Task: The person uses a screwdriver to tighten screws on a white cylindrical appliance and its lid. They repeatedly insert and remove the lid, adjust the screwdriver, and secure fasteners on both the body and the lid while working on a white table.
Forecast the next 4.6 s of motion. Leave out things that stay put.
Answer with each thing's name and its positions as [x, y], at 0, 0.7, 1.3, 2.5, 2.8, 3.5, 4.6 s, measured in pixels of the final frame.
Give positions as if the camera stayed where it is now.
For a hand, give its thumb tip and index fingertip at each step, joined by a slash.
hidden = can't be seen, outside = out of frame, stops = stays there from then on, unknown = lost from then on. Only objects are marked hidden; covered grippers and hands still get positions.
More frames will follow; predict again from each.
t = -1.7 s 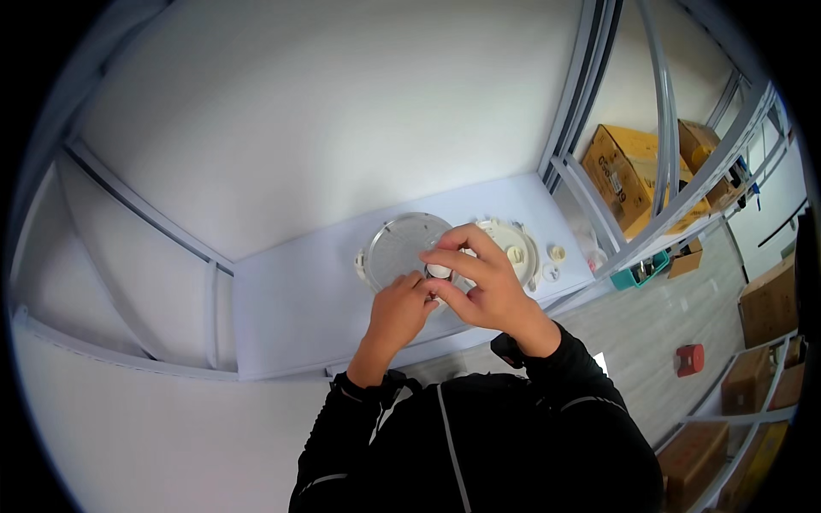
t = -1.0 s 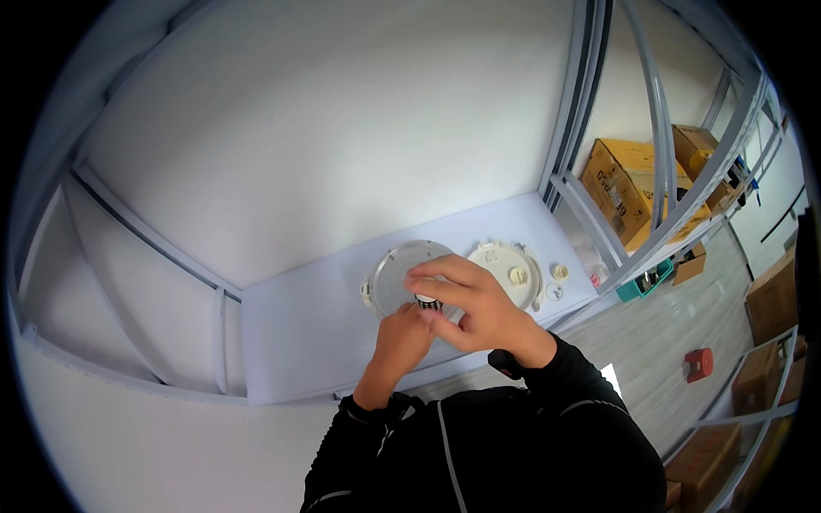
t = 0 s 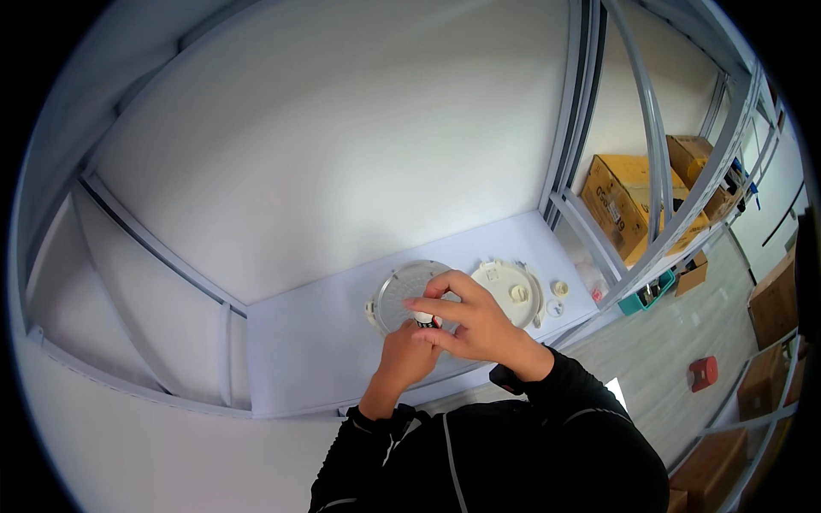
red and white screwdriver: [426, 321] [425, 321] [427, 306] [438, 303] [437, 305] [461, 285] [460, 280]
left hand: [441, 338]/[437, 334] [442, 340]/[433, 334] [449, 341]/[436, 331] [457, 344]/[435, 340] [457, 341]/[434, 340] [447, 335]/[439, 327] [443, 335]/[420, 338]
right hand: [428, 331]/[411, 300] [422, 329]/[404, 294] [432, 319]/[414, 282] [438, 308]/[428, 261] [437, 312]/[429, 262] [458, 291]/[461, 244] [457, 294]/[468, 240]

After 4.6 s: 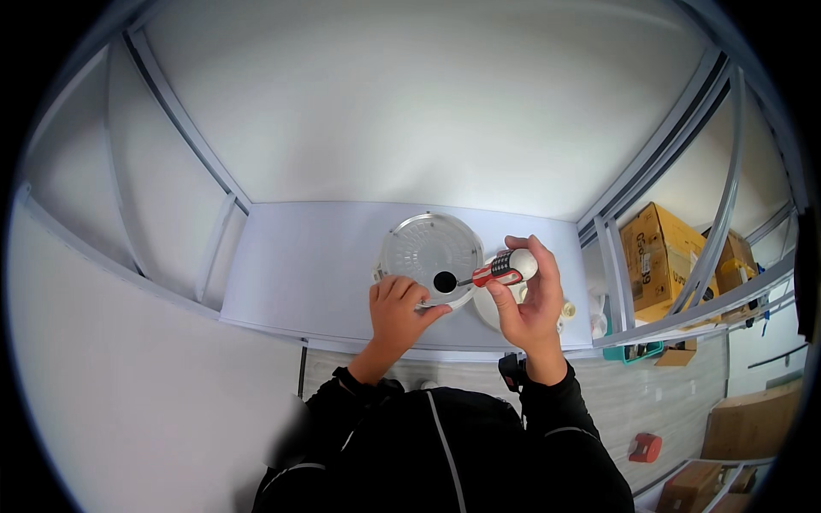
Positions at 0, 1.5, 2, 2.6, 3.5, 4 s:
red and white screwdriver: [498, 272] [446, 291] [441, 284] [430, 290] [441, 294] [439, 299]
left hand: [445, 311]/[422, 305] [424, 307]/[425, 299] [425, 307]/[426, 298] [424, 305]/[423, 295] [437, 316]/[436, 303] [435, 316]/[431, 304]
right hand: [487, 284]/[525, 235] [435, 303]/[452, 263] [432, 295]/[439, 254] [428, 295]/[425, 264] [441, 300]/[440, 267] [435, 304]/[438, 275]

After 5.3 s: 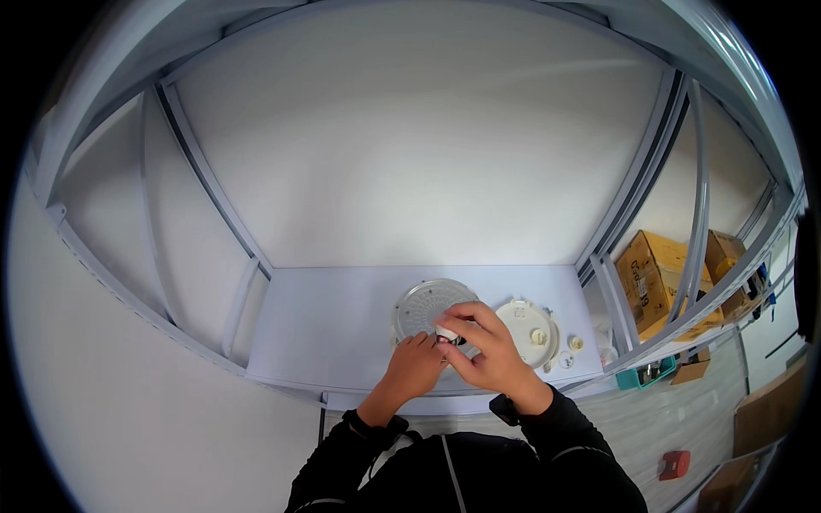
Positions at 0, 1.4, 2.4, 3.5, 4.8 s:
red and white screwdriver: [445, 337] [451, 339] [472, 323] [495, 321] [491, 320]
left hand: [445, 359]/[441, 352] [447, 361]/[445, 348] [450, 363]/[439, 356] [449, 355]/[439, 353] [439, 364]/[392, 317]
right hand: [442, 349]/[438, 321] [451, 342]/[445, 316] [472, 331]/[472, 294] [490, 328]/[489, 301] [478, 317]/[480, 306]

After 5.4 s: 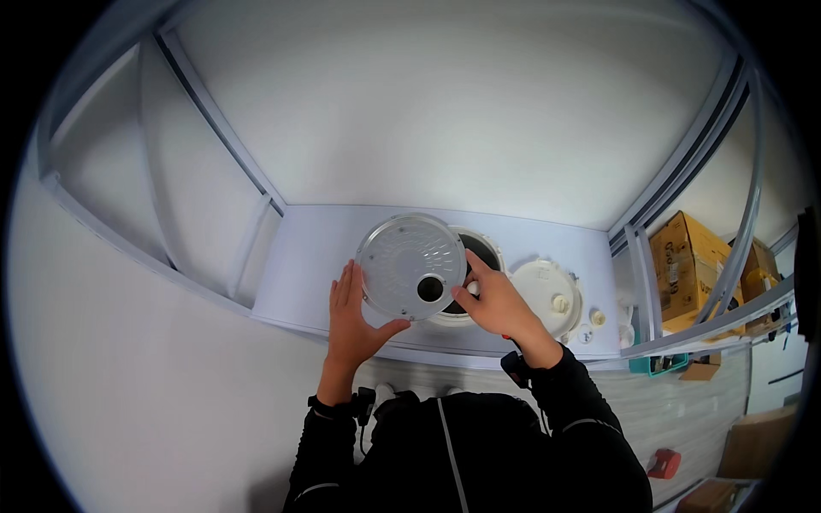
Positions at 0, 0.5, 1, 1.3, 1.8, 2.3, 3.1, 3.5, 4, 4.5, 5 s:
red and white screwdriver: [473, 290] [380, 299] [381, 311] [387, 316] [350, 303] [411, 392] [530, 322] [563, 298] [524, 285] [525, 283] [469, 292]
round metal inner lid plate: [410, 267] [332, 269] [345, 287] [353, 294] [339, 290] stops
white plastic rim ring: [459, 274] [459, 274] [459, 274] [459, 274] [459, 274] [459, 274] [449, 269] [365, 270] [362, 269] [360, 267] [345, 257]
white cylindrical cooker body: [462, 281] [462, 281] [462, 281] [462, 281] [462, 281] [462, 281] [453, 281] [437, 286] stops
left hand: [405, 324]/[355, 264] [324, 323]/[287, 266] [334, 325]/[311, 279] [345, 329]/[324, 287] [346, 321]/[325, 280] [429, 317]/[424, 282] [451, 323]/[445, 316] [406, 316]/[391, 312] [403, 317]/[386, 288] [394, 314]/[390, 290] [377, 297]/[375, 287]
right hand: [455, 292]/[466, 252] [361, 300]/[384, 263] [370, 311]/[382, 292] [377, 316]/[391, 295] [338, 303]/[344, 281] [327, 452]/[301, 463] [516, 373]/[505, 362] [559, 299]/[591, 256] [533, 270]/[548, 237] [533, 270]/[543, 252] [457, 296]/[463, 282]

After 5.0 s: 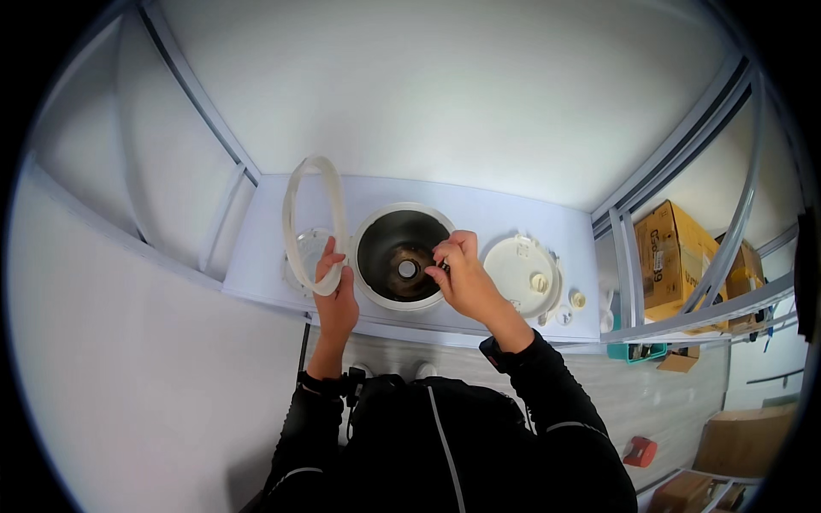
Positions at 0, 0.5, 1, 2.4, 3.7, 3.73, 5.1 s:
red and white screwdriver: [443, 265] [426, 259] [420, 261] [490, 226] [473, 264] [474, 265] [465, 246]
white plastic rim ring: [314, 226] [315, 220] [318, 221] [381, 230] [400, 257] stops
left hand: [346, 269]/[344, 258] [342, 262]/[339, 254] [344, 263]/[342, 257] [351, 277]/[349, 267] [383, 310]/[356, 240] [383, 310]/[356, 240] [409, 306]/[365, 260]
right hand: [429, 269]/[437, 255] [424, 263]/[423, 245] [416, 266]/[412, 245] [498, 225]/[521, 200] [459, 269]/[454, 245] [458, 269]/[454, 245] [444, 252]/[452, 229]

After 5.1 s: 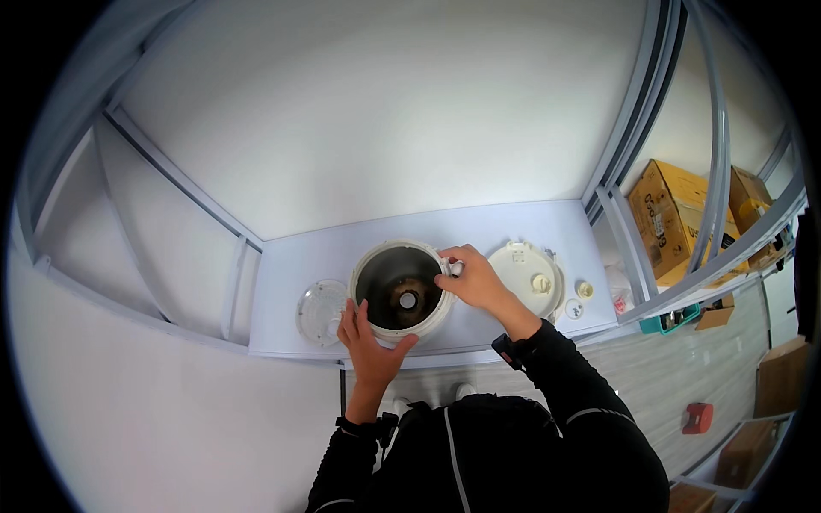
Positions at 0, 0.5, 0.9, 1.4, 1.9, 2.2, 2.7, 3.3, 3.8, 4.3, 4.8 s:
red and white screwdriver: [454, 268] [492, 252] [502, 253] [496, 259] [478, 279] [458, 299] [459, 351] [449, 368] [453, 363] stops
white plastic rim ring: [400, 289] [406, 289] [408, 283] [410, 271] [396, 276] [383, 274] stops
white cylindrical cooker body: [403, 292] [403, 292] [411, 286] [413, 276] [399, 282] [386, 280] stops
left hand: [414, 336]/[363, 302] [393, 352]/[374, 319] [418, 330]/[391, 323] [454, 328]/[433, 304] [436, 329]/[422, 298] [419, 329]/[406, 295] [417, 363]/[413, 356] [427, 341]/[429, 330] [437, 331]/[449, 333] [438, 332]/[440, 340] [436, 330]/[435, 339]
right hand: [435, 278]/[439, 254] [471, 256]/[477, 226] [487, 257]/[496, 218] [495, 274]/[524, 255] [481, 292]/[499, 275] [461, 322]/[465, 294] [461, 372]/[465, 343] [449, 394]/[455, 369] [449, 390]/[455, 363] [455, 379]/[455, 363] [449, 373]/[450, 361]

